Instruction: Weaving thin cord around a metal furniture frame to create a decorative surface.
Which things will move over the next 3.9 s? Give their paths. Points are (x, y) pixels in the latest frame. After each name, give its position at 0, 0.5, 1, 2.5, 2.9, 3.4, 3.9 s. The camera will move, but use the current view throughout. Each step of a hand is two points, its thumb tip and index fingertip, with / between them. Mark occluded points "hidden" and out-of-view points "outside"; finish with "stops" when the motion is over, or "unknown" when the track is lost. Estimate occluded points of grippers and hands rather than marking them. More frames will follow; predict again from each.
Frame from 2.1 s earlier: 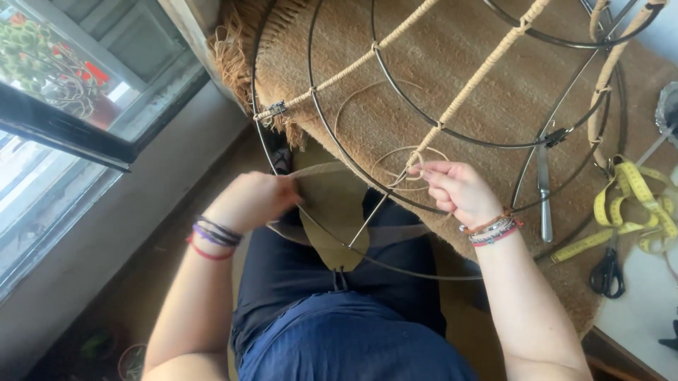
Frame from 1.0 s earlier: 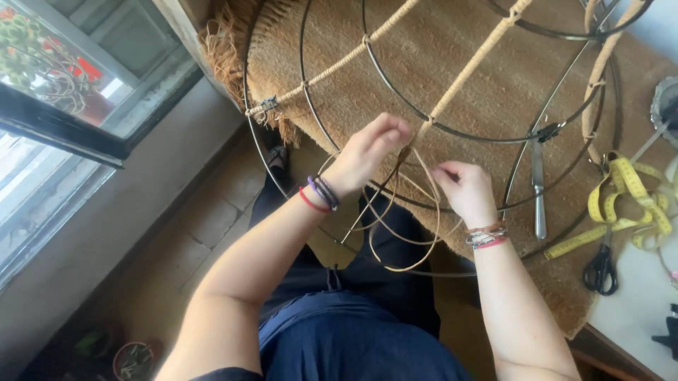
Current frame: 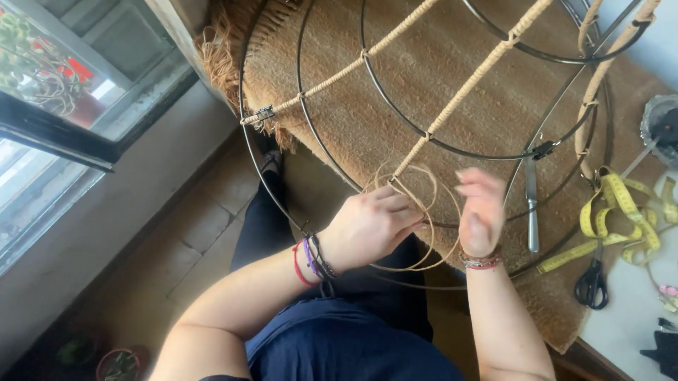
thin tan rattan cord: (415, 212) (395, 206) (408, 209) (389, 180) (398, 182) (401, 188) (395, 219)
left hand: (420, 223)/(415, 221) (345, 195)/(327, 209) (389, 186)/(384, 178) (417, 230)/(410, 227) (380, 201)/(382, 186) (377, 197)/(371, 192) (416, 307)/(424, 247)
right hand: (474, 218)/(458, 190) (441, 208)/(439, 218) (433, 204)/(441, 218) (415, 225)/(401, 203) (432, 206)/(427, 216) (435, 210)/(428, 217) (431, 215)/(425, 219)

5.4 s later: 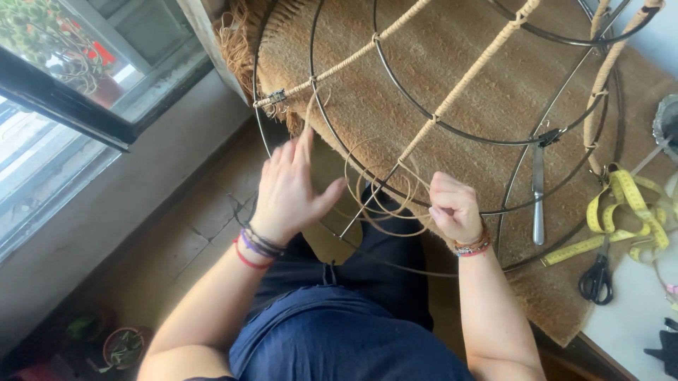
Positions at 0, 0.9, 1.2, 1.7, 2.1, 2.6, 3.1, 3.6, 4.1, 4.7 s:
thin tan rattan cord: (381, 190) (379, 200) (390, 208) (378, 184) (403, 204) (405, 191) (401, 160) (390, 165) (396, 209) (396, 209)
left hand: (343, 186)/(306, 128) (356, 228)/(354, 219) (378, 166)/(395, 121) (354, 225)/(347, 225) (408, 167)/(412, 144) (402, 169)/(418, 144) (402, 194)/(402, 193) (381, 189)/(374, 170) (432, 249)/(429, 200) (398, 170)/(411, 146)
right hand: (426, 206)/(443, 217) (431, 191)/(442, 210) (432, 185)/(428, 174) (427, 181)/(420, 169) (434, 164)/(441, 168) (420, 166)/(421, 175) (426, 194)/(420, 169) (440, 192)/(437, 208) (443, 195)/(436, 208) (401, 169)/(415, 175)

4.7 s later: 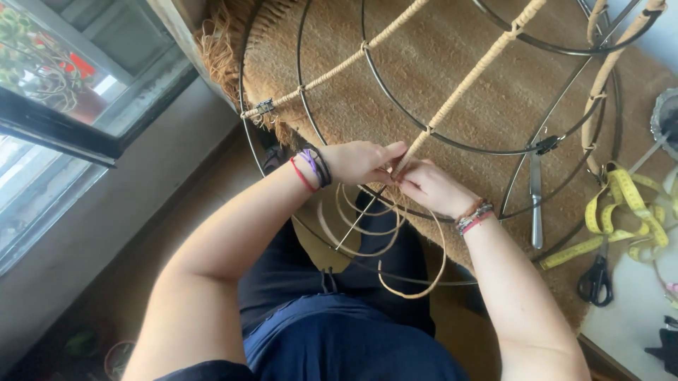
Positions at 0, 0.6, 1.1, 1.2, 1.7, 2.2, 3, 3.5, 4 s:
thin tan rattan cord: (390, 222) (407, 224) (385, 235) (391, 235) (401, 217) (404, 221) (381, 216) (390, 213) (400, 217)
left hand: (391, 182)/(403, 156) (399, 243)/(393, 234) (375, 185)/(383, 145) (380, 181)/(397, 156) (392, 187)/(398, 171) (417, 233)/(411, 229) (429, 284)/(426, 221) (390, 190)/(399, 172) (389, 200)/(377, 205)
right hand: (394, 181)/(408, 187) (416, 222)/(412, 218) (421, 217)/(430, 224) (418, 217)/(429, 225) (400, 196)/(418, 206) (412, 223)/(400, 203) (430, 221)/(431, 224) (410, 202)/(420, 209) (417, 209)/(402, 183)

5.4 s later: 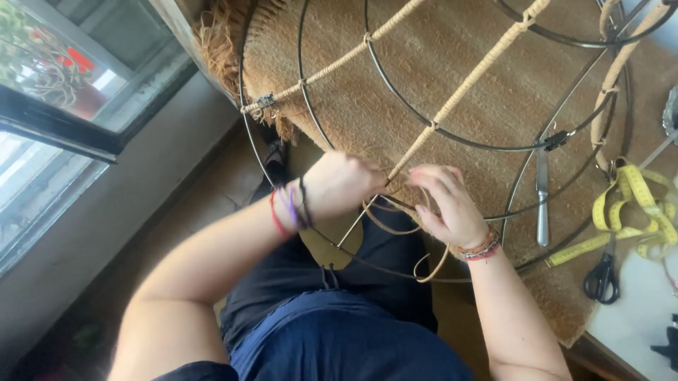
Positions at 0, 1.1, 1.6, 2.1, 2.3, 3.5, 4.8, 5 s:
thin tan rattan cord: (400, 206) (398, 203) (393, 209) (378, 194) (395, 158) (399, 228) (389, 172) (393, 184)
left hand: (388, 192)/(371, 189) (384, 186)/(392, 160) (425, 244)/(427, 249) (313, 210)/(294, 221) (374, 179)/(382, 158) (376, 202)/(357, 207) (369, 187)/(362, 175) (381, 177)/(370, 169)
right hand: (413, 206)/(407, 184) (412, 191)/(414, 198) (421, 222)/(395, 210) (419, 217)/(425, 223) (413, 207)/(430, 215) (419, 216)/(422, 219) (430, 213)/(438, 225) (433, 212)/(441, 225)

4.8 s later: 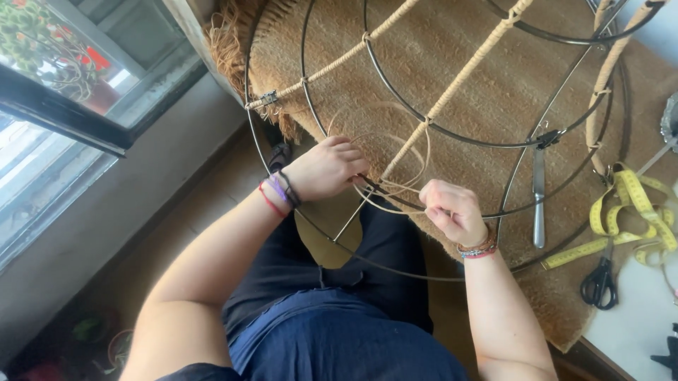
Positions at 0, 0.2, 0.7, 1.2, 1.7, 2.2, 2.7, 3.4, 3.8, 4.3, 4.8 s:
thin tan rattan cord: (387, 169) (390, 180) (396, 218) (392, 210) (396, 215) (377, 187) (377, 185) (402, 216) (382, 177) (360, 190) (373, 212)
left hand: (367, 184)/(361, 173) (378, 173)/(368, 166) (368, 183)/(381, 166) (378, 181)/(373, 170) (382, 248)/(372, 247) (372, 160)/(373, 156) (378, 179)/(384, 171) (377, 230)/(372, 232) (352, 180)/(350, 168) (370, 223)/(355, 237) (371, 171)/(376, 169)
right hand: (425, 208)/(433, 221) (427, 207)/(436, 221) (415, 192)/(428, 205) (408, 187)/(405, 187) (422, 209)/(424, 219) (416, 198)/(426, 214) (404, 187)/(408, 199) (409, 216)/(406, 219) (415, 209)/(419, 217) (417, 206)/(428, 220) (408, 189)/(426, 205)

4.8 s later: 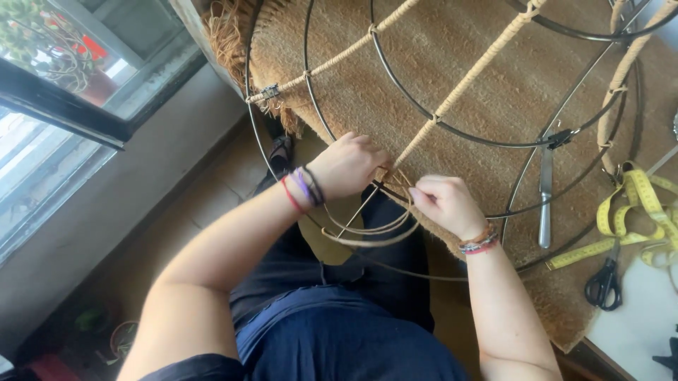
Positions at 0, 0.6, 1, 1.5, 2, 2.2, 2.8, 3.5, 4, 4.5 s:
thin tan rattan cord: (376, 212) (384, 199) (385, 201) (385, 178) (385, 178) (385, 177) (381, 170) (363, 170) (372, 227) (390, 192)
left hand: (374, 169)/(379, 167) (380, 176)/(373, 173) (380, 183)/(373, 177) (382, 160)/(372, 153) (387, 161)/(376, 157) (385, 169)/(373, 164) (374, 177)/(360, 176) (356, 246)/(357, 198) (394, 199)/(390, 193) (365, 143)/(373, 143)
right hand: (412, 188)/(430, 204) (406, 181)/(407, 191) (415, 182)/(415, 175) (392, 184)/(393, 185) (393, 185)/(397, 185) (393, 184)/(396, 186) (421, 178)/(410, 181) (408, 202)/(417, 215) (425, 189)/(424, 213) (420, 191)/(421, 211)

